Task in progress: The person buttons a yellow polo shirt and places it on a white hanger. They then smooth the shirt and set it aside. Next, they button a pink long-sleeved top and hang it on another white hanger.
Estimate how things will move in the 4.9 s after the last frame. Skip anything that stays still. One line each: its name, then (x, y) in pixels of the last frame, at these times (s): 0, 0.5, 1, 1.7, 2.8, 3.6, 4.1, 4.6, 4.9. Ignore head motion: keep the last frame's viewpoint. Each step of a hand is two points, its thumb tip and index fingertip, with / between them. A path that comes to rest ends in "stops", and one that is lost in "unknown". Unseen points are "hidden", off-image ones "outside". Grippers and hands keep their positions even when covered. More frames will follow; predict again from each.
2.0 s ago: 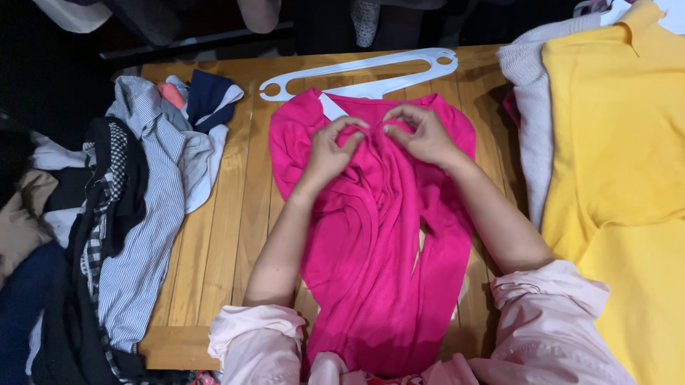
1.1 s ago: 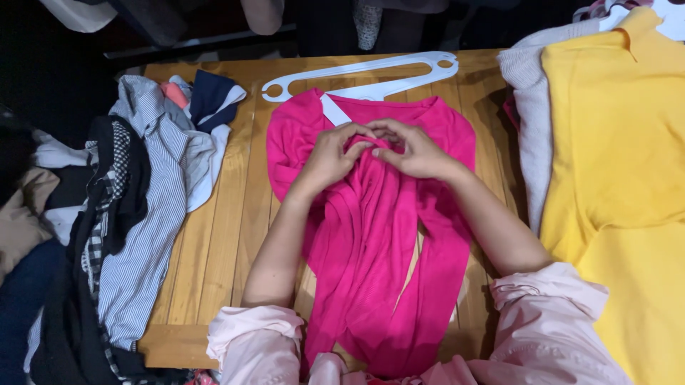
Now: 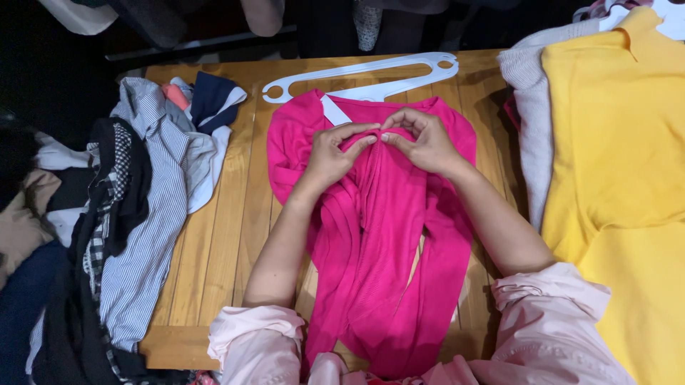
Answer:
pink long-sleeved cardigan: (377, 209) (377, 208) (374, 205) (373, 205) (373, 206) (368, 210) (362, 214) (368, 214) (369, 217)
left hand: (377, 141)/(380, 128) (373, 138)/(376, 132) (364, 152)/(385, 117) (372, 149)/(378, 139) (371, 145)/(376, 139) (300, 212)/(302, 215) (316, 232)/(319, 229) (266, 165)/(270, 158) (272, 170)/(251, 168)
right hand: (382, 139)/(380, 125) (382, 136)/(383, 124) (407, 115)/(411, 100) (379, 146)/(372, 129) (379, 150)/(376, 137) (420, 185)/(415, 176) (412, 245)/(411, 240) (463, 165)/(459, 156) (439, 166)/(443, 155)

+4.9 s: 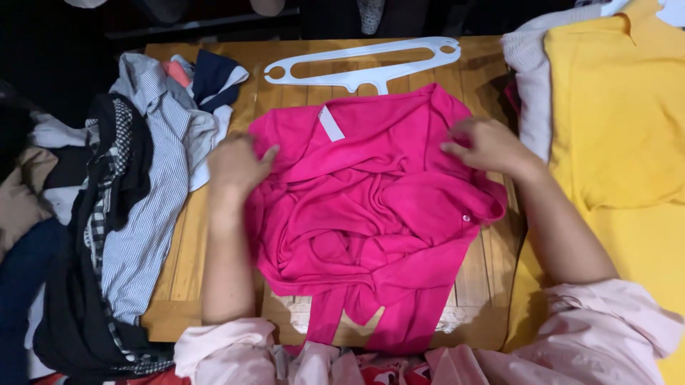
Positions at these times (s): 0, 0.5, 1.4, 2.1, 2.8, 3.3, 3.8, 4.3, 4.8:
pink long-sleeved cardigan: (371, 201) (371, 219) (375, 206) (372, 209) (362, 215) (370, 212) (366, 214) (365, 212) (373, 214)
white plastic hanger: (365, 66) (365, 66) (365, 66) (364, 69) (387, 84) (429, 144) (402, 141) (372, 145) (388, 132)
left hand: (277, 151)/(255, 150) (287, 131)/(287, 137) (303, 133)/(307, 111) (306, 130)/(310, 117) (287, 88)/(270, 78) (273, 131)/(282, 114) (288, 116)/(297, 91) (339, 141)/(353, 106) (326, 111)/(308, 73)
right hand: (443, 150)/(447, 140) (442, 145)/(447, 148) (382, 121)/(378, 109) (388, 96)/(387, 89) (412, 94)/(428, 101) (443, 134)/(447, 123) (416, 139)/(422, 125) (398, 145)/(403, 130) (418, 126)/(427, 120)

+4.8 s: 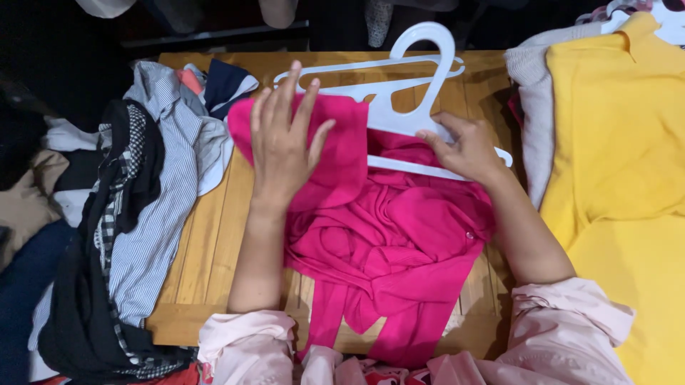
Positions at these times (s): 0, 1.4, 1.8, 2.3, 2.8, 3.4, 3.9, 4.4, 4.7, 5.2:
pink long-sleeved cardigan: (375, 219) (372, 212) (380, 214) (368, 205) (369, 208) (378, 203) (379, 211) (377, 202) stops
white plastic hanger: (391, 139) (352, 117) (373, 141) (359, 115) (363, 123) (355, 109) (382, 129) (391, 103) (388, 111) (389, 113)
left hand: (332, 117)/(316, 80) (294, 122)/(273, 118) (329, 137)/(309, 127) (309, 124)/(287, 120) (311, 123)/(292, 119) (291, 113)/(272, 110) (322, 128)/(306, 119) (295, 119)/(271, 84) (344, 155)/(337, 143) (336, 173)/(336, 172)
right hand: (420, 134)/(429, 128) (485, 108)/(475, 93) (485, 95)/(488, 89) (460, 120)/(461, 118) (432, 122)/(434, 117) (484, 92)/(500, 83) (442, 123)/(437, 122) (461, 102)/(462, 89) (447, 117)/(452, 103) (403, 208)/(407, 208)

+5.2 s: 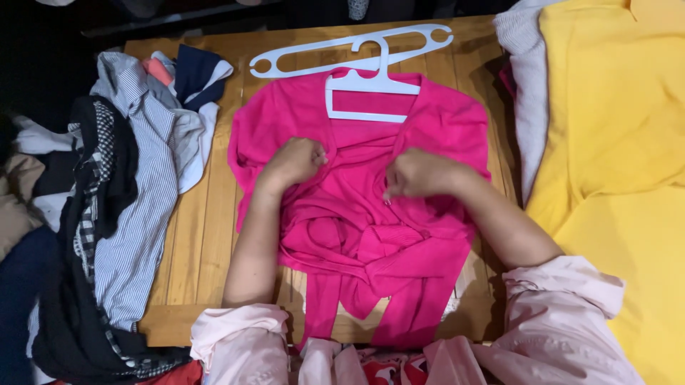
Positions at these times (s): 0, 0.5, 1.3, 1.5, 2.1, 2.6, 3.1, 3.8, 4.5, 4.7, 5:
left hand: (321, 162)/(321, 162) (316, 170)/(316, 170) (319, 170)/(314, 170) (331, 161)/(331, 151) (370, 164)/(367, 151) (361, 158)/(366, 151) (367, 159)/(366, 152) (368, 169)/(369, 162) (367, 162)/(368, 157) (363, 175)/(365, 164) (359, 173)/(360, 166)
right hand: (391, 197)/(395, 196) (388, 205)/(390, 200) (377, 153)/(375, 145) (371, 160)/(368, 152) (382, 160)/(378, 151) (379, 161)/(377, 153) (378, 155)/(376, 149) (373, 164)/(374, 155) (379, 160)/(377, 150) (405, 131)/(406, 123) (401, 133)/(393, 118)

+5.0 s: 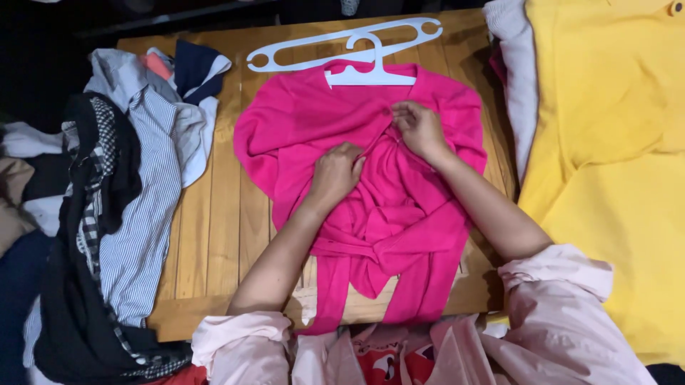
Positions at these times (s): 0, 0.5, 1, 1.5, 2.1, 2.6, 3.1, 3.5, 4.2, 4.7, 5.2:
left hand: (362, 161)/(363, 154) (366, 155)/(364, 150) (367, 162)/(364, 155) (373, 156)/(371, 148) (372, 154)/(370, 147) (378, 157)/(377, 151) (378, 164)/(373, 147) (358, 165)/(358, 157) (371, 158)/(370, 144) (379, 158)/(375, 142) (370, 153)/(374, 143)
right hand: (399, 121)/(391, 107) (399, 153)/(400, 147) (405, 156)/(403, 152) (383, 157)/(381, 147) (383, 149)/(383, 137) (386, 152)/(387, 144) (395, 139)/(396, 123) (404, 162)/(398, 157) (391, 157)/(387, 149) (385, 154)/(383, 145) (386, 155)/(383, 143)

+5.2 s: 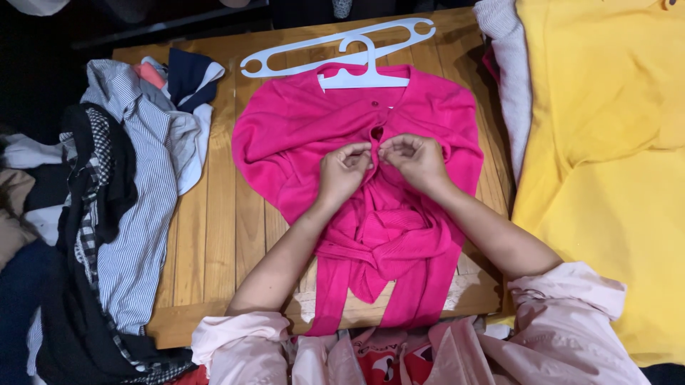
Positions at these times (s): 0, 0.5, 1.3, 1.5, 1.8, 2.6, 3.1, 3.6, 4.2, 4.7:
left hand: (367, 155)/(371, 145) (372, 156)/(370, 149) (378, 166)/(369, 145) (369, 183)/(368, 159) (371, 181)/(363, 173) (369, 166)/(362, 165) (372, 155)/(371, 145) (375, 155)/(373, 146) (370, 155)/(371, 151) (368, 174)/(367, 165)
right hand: (383, 157)/(380, 145) (383, 151)/(379, 146) (393, 139)/(395, 126) (400, 138)/(398, 123) (386, 169)/(383, 164) (406, 160)/(405, 159) (386, 156)/(383, 148) (385, 153)/(381, 144) (383, 152)/(383, 140) (391, 154)/(388, 145)

